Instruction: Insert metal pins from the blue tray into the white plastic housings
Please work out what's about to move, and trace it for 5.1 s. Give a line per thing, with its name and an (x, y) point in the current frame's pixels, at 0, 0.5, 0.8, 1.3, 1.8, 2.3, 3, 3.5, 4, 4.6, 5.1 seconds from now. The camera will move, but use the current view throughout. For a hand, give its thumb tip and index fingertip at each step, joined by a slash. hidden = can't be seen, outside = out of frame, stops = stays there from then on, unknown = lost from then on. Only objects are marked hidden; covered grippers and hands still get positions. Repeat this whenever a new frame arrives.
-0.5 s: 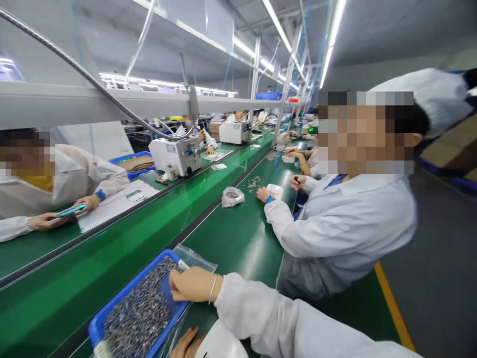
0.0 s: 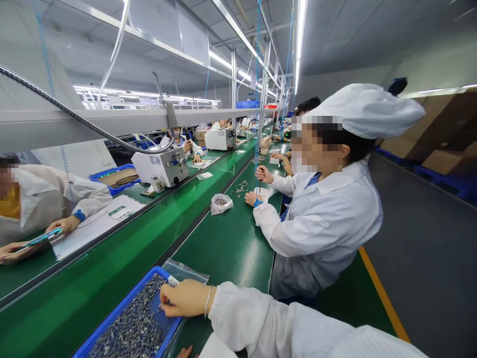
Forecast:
white plastic housing: (216, 349) (216, 349) (216, 349) (216, 349) (216, 349) (216, 349) outside (213, 354) (213, 356) outside outside
right hand: (160, 315)/(163, 301) (158, 320)/(161, 306) (163, 307)/(164, 297) (161, 315)/(165, 308) (165, 315)/(165, 309) (168, 307)/(166, 308) outside outside outside outside outside

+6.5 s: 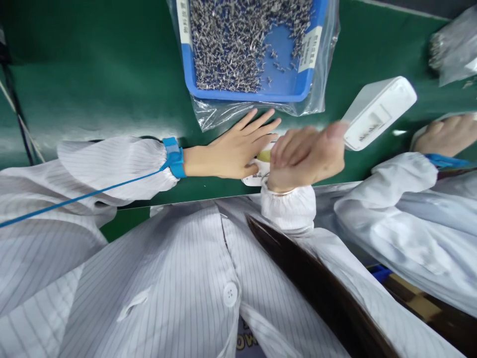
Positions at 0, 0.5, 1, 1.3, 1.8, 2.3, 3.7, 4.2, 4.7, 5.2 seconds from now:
white plastic housing: (262, 166) (272, 161) (275, 163) (268, 165) outside outside stops
white plastic housing: (377, 113) (377, 113) (377, 113) (377, 113) (377, 113) (377, 113) (377, 113) (372, 110) (294, 154) (294, 151)
left hand: (263, 168)/(283, 140) (259, 168)/(281, 136) (269, 186)/(299, 155) (269, 192)/(310, 146) outside (303, 24)/outside (294, 117)/(284, 116) (274, 140)/(273, 140) (261, 174)/(289, 125) (269, 181)/(288, 129)
right hand: (330, 144)/(276, 161) (414, 132)/(384, 155) (342, 105)/(304, 134) (283, 69)/(282, 59) (278, 67)/(282, 67) (304, 56)/(296, 50) (297, 127)/(283, 117) (346, 140)/(353, 131) (260, 169)/(258, 165) (273, 149)/(273, 150)

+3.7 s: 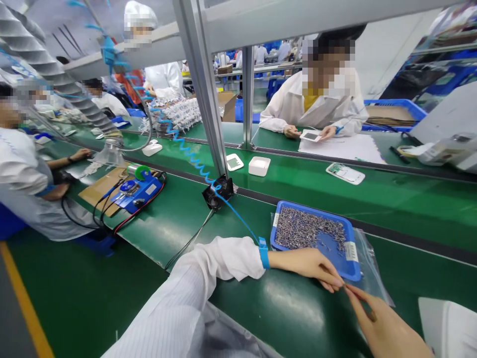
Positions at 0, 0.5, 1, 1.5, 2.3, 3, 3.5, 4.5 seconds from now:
white plastic housing: (451, 330) (468, 345) (360, 336) (362, 335) (365, 335) (364, 335) (363, 334) (355, 334)
left hand: (349, 294)/(344, 291) (335, 308)/(336, 311) (326, 348)/(352, 303) outside/(353, 308) outside/(355, 311) outside/(354, 310) outside/(354, 312) (338, 316)/(351, 306)
right hand: (363, 311)/(346, 294) outside (322, 331)/(319, 328) (337, 322)/(340, 325) (338, 326)/(343, 327) (334, 326)/(342, 329) (336, 324)/(341, 330) (431, 334)/(347, 293)

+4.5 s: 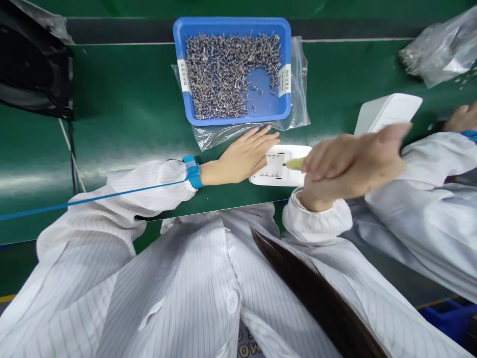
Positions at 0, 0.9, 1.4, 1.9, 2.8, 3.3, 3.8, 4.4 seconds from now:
white plastic housing: (280, 165) (265, 169) (268, 167) (309, 176) hidden hidden hidden hidden
white plastic housing: (388, 115) (388, 115) (388, 115) (388, 115) (388, 115) (388, 115) (327, 154) (277, 170)
yellow-handled screwdriver-like tool: (300, 164) (286, 155) (275, 156) (287, 142) (308, 117) hidden hidden hidden
left hand: (268, 159)/(278, 142) (265, 163)/(281, 144) (265, 166)/(280, 145) (281, 183)/(296, 145) outside (243, 193)/(252, 201) unknown
right hand: (358, 137)/(277, 136) (363, 107)/(298, 118) (293, 134)/(269, 158) (284, 120)/(287, 132) (259, 89)/(265, 89) (314, 130)/(312, 130) (289, 159)/(287, 157) (256, 169)/(252, 165)

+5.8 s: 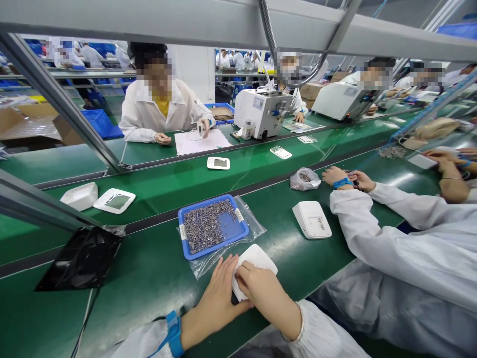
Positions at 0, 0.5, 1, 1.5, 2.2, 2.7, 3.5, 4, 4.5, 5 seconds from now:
white plastic housing: (254, 270) (251, 272) (245, 270) (245, 273) (244, 274) (245, 274) (247, 276) (243, 284) (240, 283) (254, 278)
yellow-handled screwdriver-like tool: hidden hidden hidden hidden hidden hidden (266, 281) (247, 267) (244, 272) (254, 246)
left hand: (250, 304)/(240, 259) (253, 308)/(240, 259) (255, 312)/(242, 258) (246, 297)/(241, 258) (244, 292)/(240, 258) (244, 294)/(241, 259) (244, 279)/(243, 258) (247, 278)/(245, 258) (250, 285)/(246, 260) (261, 296)/(251, 252)
right hand: (240, 277)/(240, 277) (239, 278)/(240, 279) (237, 279)/(242, 280) (238, 280)/(243, 280) (242, 279)/(245, 277) (241, 276)/(246, 275) (255, 252)/(253, 273) (233, 248)/(227, 248) (226, 262)/(226, 275) unknown

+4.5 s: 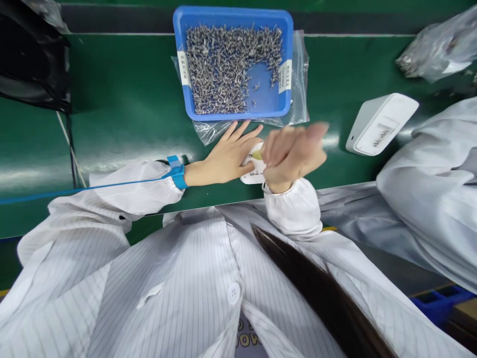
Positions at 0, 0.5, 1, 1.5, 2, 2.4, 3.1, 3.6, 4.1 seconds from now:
white plastic housing: (256, 164) (278, 165) hidden hidden hidden hidden hidden hidden hidden
yellow-handled screwdriver-like tool: (259, 154) (285, 131) (318, 102) (318, 102) (318, 102) (318, 102) (318, 102) (318, 102) hidden
left hand: (261, 167)/(265, 143) (270, 179)/(279, 135) (247, 78)/outside (249, 23)/outside (276, 63)/(264, 65) (290, 62)/(268, 64) (271, 63)/(268, 70) (275, 83)/(273, 74) (273, 76)/(280, 67)

